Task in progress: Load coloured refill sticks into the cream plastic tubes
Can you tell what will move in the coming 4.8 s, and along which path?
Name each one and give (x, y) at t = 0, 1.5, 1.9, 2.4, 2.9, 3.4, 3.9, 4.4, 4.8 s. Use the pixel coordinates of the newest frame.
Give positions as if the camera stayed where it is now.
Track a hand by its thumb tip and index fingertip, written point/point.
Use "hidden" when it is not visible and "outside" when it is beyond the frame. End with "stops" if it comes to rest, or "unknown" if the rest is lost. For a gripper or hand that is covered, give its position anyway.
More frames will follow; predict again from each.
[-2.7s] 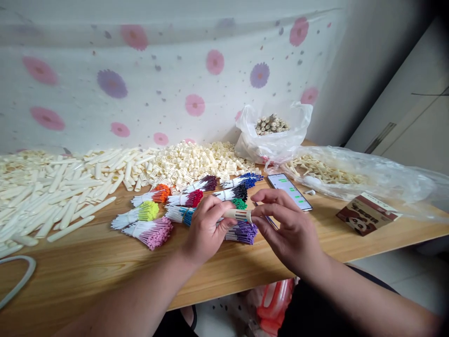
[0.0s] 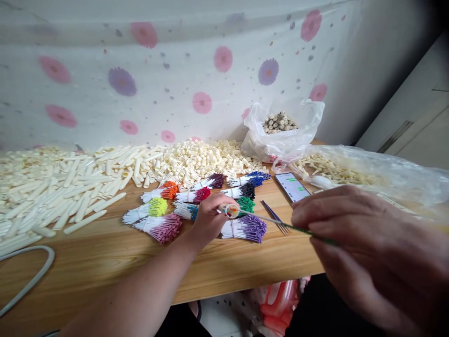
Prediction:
cream plastic pen tube: (229, 210) (238, 200) (238, 198) (238, 198) (228, 186) (240, 189) (242, 192) (239, 187) (245, 195)
left hand: (236, 206)/(238, 209) (234, 203)/(233, 197) (235, 201)/(233, 195) (234, 201)/(233, 194) (229, 194)/(227, 197) (234, 192)/(234, 198) (232, 195)/(235, 201) (234, 193)/(237, 196) (267, 213)/(263, 218)
right hand: (314, 244)/(302, 236) (255, 203)/(248, 204) (256, 200)/(249, 202) (254, 202)/(252, 207) (252, 184)/(248, 186) (246, 187)/(245, 188) (246, 189)/(246, 190) (271, 177)/(267, 180) (273, 204)/(270, 204)

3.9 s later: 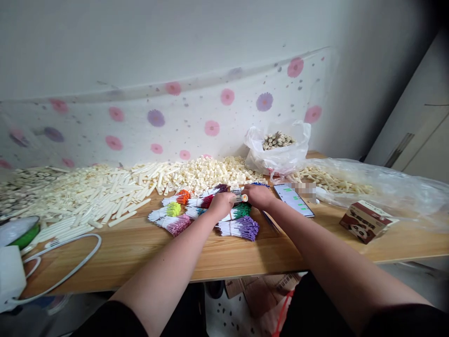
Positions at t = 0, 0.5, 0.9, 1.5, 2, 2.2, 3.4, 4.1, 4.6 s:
cream plastic pen tube: (241, 198) (238, 194) (236, 196) (228, 206) (234, 202) (233, 209) (232, 213) (235, 206) (238, 204)
black-tipped refill stick: hidden hidden (245, 212) (252, 214) (260, 196) (261, 202) (233, 207) (239, 199) (247, 202)
left hand: (233, 201)/(235, 206) (234, 199)/(236, 202) (253, 210)/(250, 214) (251, 217)/(249, 220) (243, 201)/(243, 206) (239, 204)/(241, 210) (238, 206)/(239, 213) (241, 213)/(239, 203) (237, 207)/(242, 204)
right hand: (245, 196)/(245, 198) (264, 186)/(262, 188) (258, 203)/(255, 203) (257, 211)/(254, 207) (273, 191)/(273, 192) (275, 212)/(265, 206) (246, 217)/(238, 214) (248, 204)/(243, 201) (251, 204)/(248, 206)

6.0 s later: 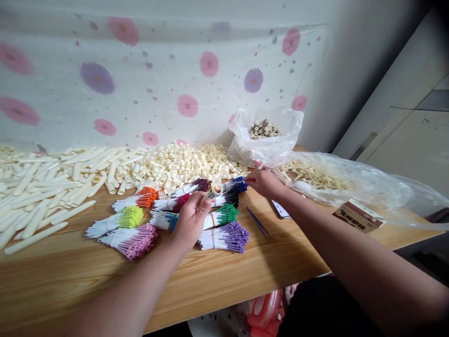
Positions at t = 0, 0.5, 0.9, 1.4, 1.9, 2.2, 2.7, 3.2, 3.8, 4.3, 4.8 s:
cream plastic pen tube: (213, 192) (212, 194) (212, 193) (221, 217) (210, 211) (212, 215) (209, 217) (212, 217) (213, 217) stops
blue-tipped refill stick: hidden hidden hidden (234, 217) (231, 215) (231, 214) (242, 244) (215, 235) (218, 238) (216, 234) (219, 228)
left hand: (209, 199)/(213, 202) (209, 199)/(213, 201) (208, 199)/(212, 202) (234, 222)/(230, 227) (231, 219)/(227, 231) (230, 217)/(227, 223) (219, 212)/(222, 210) (219, 213)/(223, 211) (218, 213)/(224, 212) (219, 213)/(224, 213) (218, 212)/(220, 218)
right hand: (249, 181)/(245, 183) (240, 186)/(237, 187) (250, 177)/(249, 180) (240, 215)/(238, 218) (240, 213)/(233, 206) (241, 207)/(239, 212) (266, 278)/(251, 269) (242, 262)/(222, 264) (243, 267)/(225, 278) (242, 265)/(225, 266) (227, 233)/(221, 233)

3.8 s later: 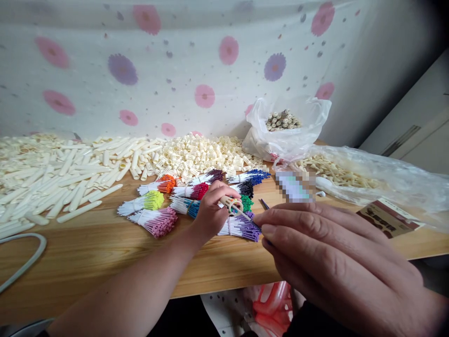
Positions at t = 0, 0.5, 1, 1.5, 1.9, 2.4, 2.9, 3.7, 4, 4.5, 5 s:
cream plastic pen tube: (231, 204) (232, 205) (233, 207) (238, 200) (237, 191) (241, 198) (240, 196) (229, 199) (229, 201) (223, 197) (231, 206)
blue metal tweezers: (265, 205) (265, 205) hidden hidden hidden hidden hidden (273, 214) (279, 216) (275, 224) (286, 227)
left hand: (235, 201)/(242, 200) (237, 201)/(241, 201) (236, 199)/(237, 205) (236, 203)/(243, 191) (235, 197)/(233, 191) (241, 206)/(238, 196) (241, 205)/(235, 195) (245, 202)/(232, 211) (244, 205)/(231, 214) (243, 202)/(231, 210) (246, 213)/(234, 220)
right hand: (273, 245)/(256, 253) (270, 245)/(254, 243) (249, 217)/(243, 216) (255, 203)/(248, 203) (257, 197)/(245, 198) (258, 200)/(256, 204) (260, 197)/(256, 206) (273, 211)/(273, 206) (279, 212)/(276, 213) (279, 244)/(275, 248) (287, 236)/(286, 236)

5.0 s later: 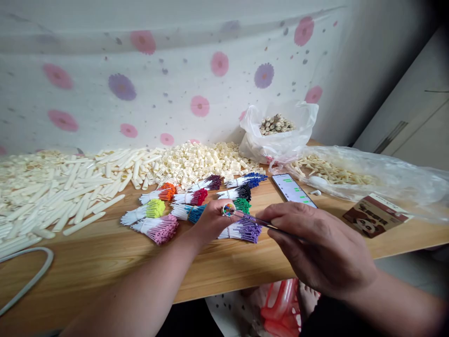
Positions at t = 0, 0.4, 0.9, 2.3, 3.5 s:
cream plastic pen tube: (228, 210) (228, 211) (230, 209) (227, 199) (229, 202)
blue metal tweezers: (263, 223) (254, 219) (257, 216) (264, 206) (265, 211)
left hand: (243, 215)/(232, 222) (244, 216)/(230, 222) (237, 208)/(231, 214) stops
right hand: (274, 233)/(270, 232) (265, 228)/(261, 226) (268, 225)/(264, 225) (261, 221)/(258, 221) (311, 205)/(307, 198)

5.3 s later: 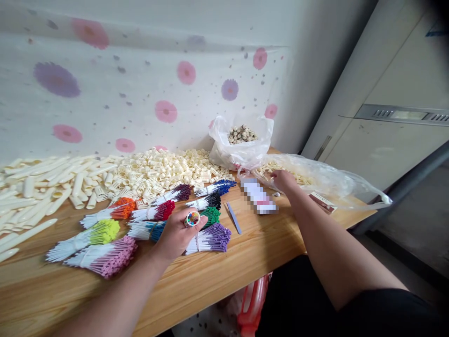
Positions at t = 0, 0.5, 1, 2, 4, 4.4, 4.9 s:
small cream cap: (276, 194) (276, 194) (254, 185) (208, 216) (207, 211) (208, 211) (214, 216)
right hand: (270, 177)/(273, 177) (265, 178)/(264, 179) (251, 173)/(247, 172) (212, 219)/(215, 216) (260, 178)/(262, 175) (260, 178)/(263, 175) (234, 206)/(231, 206)

